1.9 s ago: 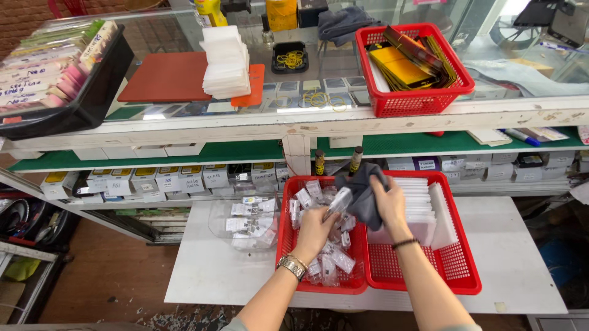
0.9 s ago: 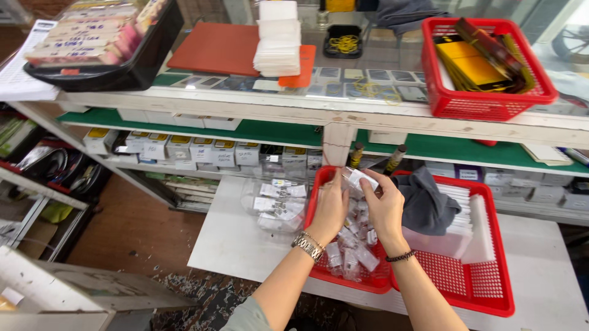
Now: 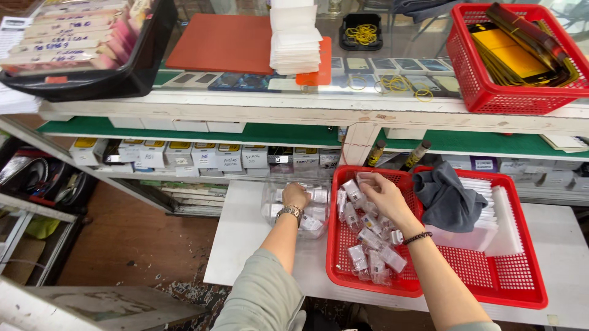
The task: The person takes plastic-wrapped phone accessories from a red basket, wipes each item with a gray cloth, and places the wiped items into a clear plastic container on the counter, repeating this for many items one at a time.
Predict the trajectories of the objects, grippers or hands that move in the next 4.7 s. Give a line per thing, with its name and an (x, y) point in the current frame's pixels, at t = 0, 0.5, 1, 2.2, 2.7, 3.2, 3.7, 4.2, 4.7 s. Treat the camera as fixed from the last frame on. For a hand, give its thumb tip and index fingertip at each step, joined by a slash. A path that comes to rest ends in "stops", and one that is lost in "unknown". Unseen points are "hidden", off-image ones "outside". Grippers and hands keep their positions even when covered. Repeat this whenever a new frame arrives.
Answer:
gray cloth: (448, 198) (448, 198) (432, 191) (415, 189) (427, 182) (443, 190) stops
plastic-wrapped phone accessory: hidden (343, 191) (367, 188) (396, 194) (402, 190) (390, 188) (380, 179) (319, 179) (292, 184)
left hand: (313, 192)/(306, 187) (321, 177)/(317, 180) (373, 196)/(376, 194) (385, 208)/(380, 204) (402, 201)/(400, 217) (376, 200)/(376, 201) (370, 188)/(367, 172) (313, 175)/(308, 166) (310, 197)/(295, 179)
right hand: (363, 186)/(363, 178) (334, 203)/(338, 191) (418, 188)/(441, 169) (427, 173)/(423, 167) (437, 160)/(448, 160) (408, 176)/(397, 172) (395, 173)/(389, 168) (335, 171)/(332, 165) (356, 187)/(353, 183)

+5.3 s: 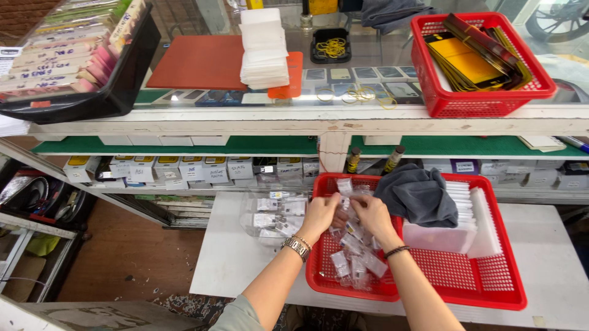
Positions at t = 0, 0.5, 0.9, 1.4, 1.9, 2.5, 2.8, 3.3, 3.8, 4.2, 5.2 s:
gray cloth: (417, 195) (399, 191) (383, 198) (381, 207) (392, 206) (412, 203) (412, 203) (412, 203) (412, 203) (412, 203) (401, 199)
plastic-wrapped phone accessory: (345, 190) (358, 194) (377, 208) (373, 203) (378, 195) (375, 199) (367, 186) (332, 179) (292, 183) (282, 196) hidden
left hand: (338, 194)/(344, 208) (363, 208)/(369, 201) (385, 224)/(385, 227) (359, 212)/(365, 197) (361, 210)/(365, 201) (370, 208)/(380, 216) (348, 187)/(350, 186) (336, 182)/(329, 179) (289, 184)/(287, 181) (282, 216)/(284, 203) (349, 182)/(331, 177)
right hand: (350, 202)/(350, 198) (406, 200)/(417, 188) (381, 181)/(382, 177) (387, 182)/(392, 175) (398, 172)/(387, 178) (386, 185)/(379, 176) (385, 177)/(373, 176) (350, 183)/(344, 183) (294, 190)/(291, 178) (288, 196)/(288, 195) (392, 209)/(405, 200)

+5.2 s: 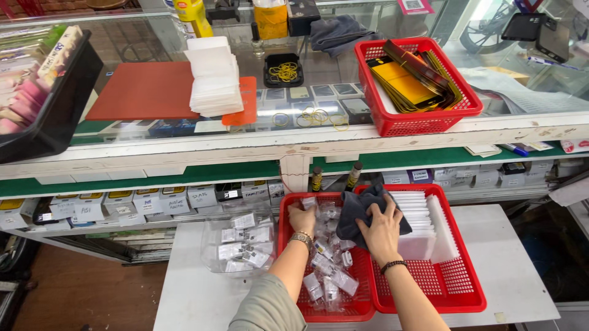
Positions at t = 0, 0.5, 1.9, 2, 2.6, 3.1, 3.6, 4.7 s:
gray cloth: (366, 211) (326, 202) (370, 201) (342, 209) (381, 248) (396, 262) stops
plastic-wrapped phone accessory: (308, 203) hidden (315, 206) (320, 196) (324, 208) (314, 209) (263, 199) hidden
left hand: (317, 198)/(299, 195) (310, 200)/(322, 197) (305, 203)/(308, 192) (311, 202)/(320, 193) (328, 214)/(327, 203) (319, 213)/(313, 192) (268, 207)/(262, 194) (282, 216)/(280, 212)
right hand: (360, 221)/(370, 211) (320, 203)/(332, 189) (372, 190)/(361, 185) (330, 210)/(328, 200) (360, 226)/(376, 205) (325, 198)/(315, 192) (270, 199)/(270, 182) (300, 247)/(294, 239)

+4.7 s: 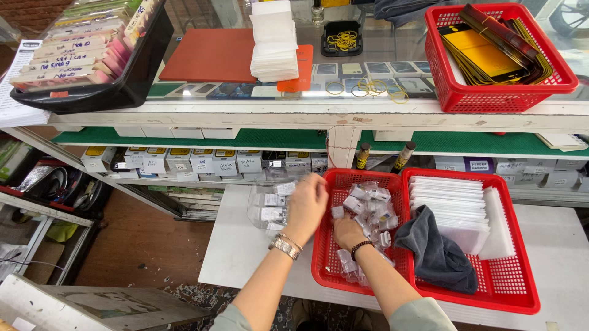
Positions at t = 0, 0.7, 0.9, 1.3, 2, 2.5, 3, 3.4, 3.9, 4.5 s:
gray cloth: (435, 251) (428, 254) (410, 212) (419, 202) (423, 204) (428, 227) (454, 255) stops
plastic-wrapped phone accessory: (338, 212) (371, 197) (380, 204) (391, 201) (405, 211) (406, 207) (367, 192) (313, 170) (300, 180) (284, 189)
left hand: (322, 190)/(321, 186) (376, 209)/(376, 197) (385, 220)/(389, 214) (379, 217)/(384, 207) (398, 217)/(395, 214) (393, 216)/(393, 218) (344, 175)/(353, 180) (306, 174)/(313, 173) (301, 183)/(300, 173) (288, 195)/(293, 190)
right hand: (335, 224)/(330, 216) (406, 237)/(409, 241) (408, 215)/(413, 209) (427, 182)/(419, 176) (434, 179)/(433, 179) (442, 190)/(449, 191) (381, 187)/(365, 181) (322, 174)/(320, 166) (306, 174)/(306, 169) (344, 178)/(344, 173)

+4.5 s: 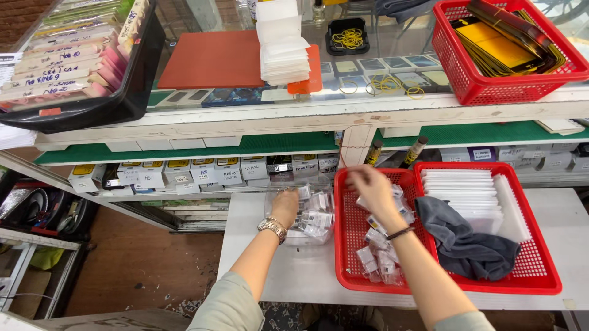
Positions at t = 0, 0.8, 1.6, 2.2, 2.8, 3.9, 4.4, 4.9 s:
gray cloth: (463, 242) (463, 242) (429, 220) (413, 232) (470, 249) (470, 249) (470, 249) (454, 247)
plastic-wrapped phone accessory: hidden (385, 194) (416, 208) (385, 191) (383, 189) (292, 210) hidden hidden
plastic-wrapped phone accessory: hidden hidden hidden hidden hidden hidden (380, 233) (369, 203)
left hand: (293, 199)/(297, 193) (386, 208)/(382, 187) (404, 190)/(413, 185) (376, 167)/(385, 162) (392, 186)/(368, 163) (293, 211)/(299, 206) (335, 190)/(333, 185) (363, 186)/(372, 184)
right hand: (353, 177)/(351, 172) (395, 185)/(393, 176) (434, 175)/(423, 171) (403, 202)/(408, 203) (395, 182)/(386, 180) (345, 187)/(339, 177) (371, 230)/(374, 221) (420, 211)/(445, 206)

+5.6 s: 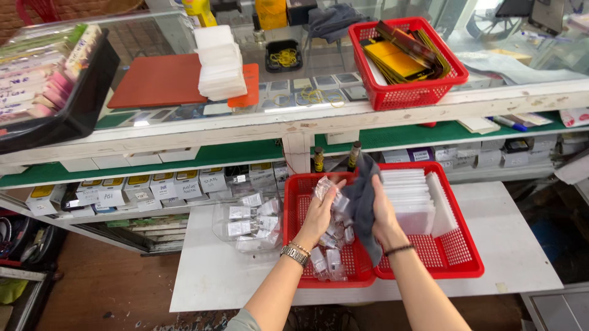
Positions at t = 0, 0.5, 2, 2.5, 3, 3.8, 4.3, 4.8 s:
gray cloth: (364, 204) (331, 201) (400, 243) (400, 243) (400, 243) (387, 246) (389, 237) (366, 192)
plastic-wrapped phone accessory: (332, 196) (298, 178) (287, 185) (260, 221) (271, 222) hidden hidden hidden
plastic-wrapped phone accessory: hidden hidden hidden hidden (331, 224) (335, 211) (339, 210) (356, 201)
left hand: (330, 188)/(335, 177) (302, 173)/(316, 170) (282, 178)/(280, 174) (266, 225)/(267, 217) (268, 223)/(264, 214) (345, 217)/(348, 214) (342, 224)/(347, 220) (346, 221)/(348, 207)
right hand: (373, 178)/(353, 181) (314, 187)/(314, 176) (297, 184)/(289, 179) (284, 190)/(285, 177) (330, 230)/(329, 225) (389, 246)/(394, 239) (386, 237)/(397, 224) (371, 184)/(373, 175)

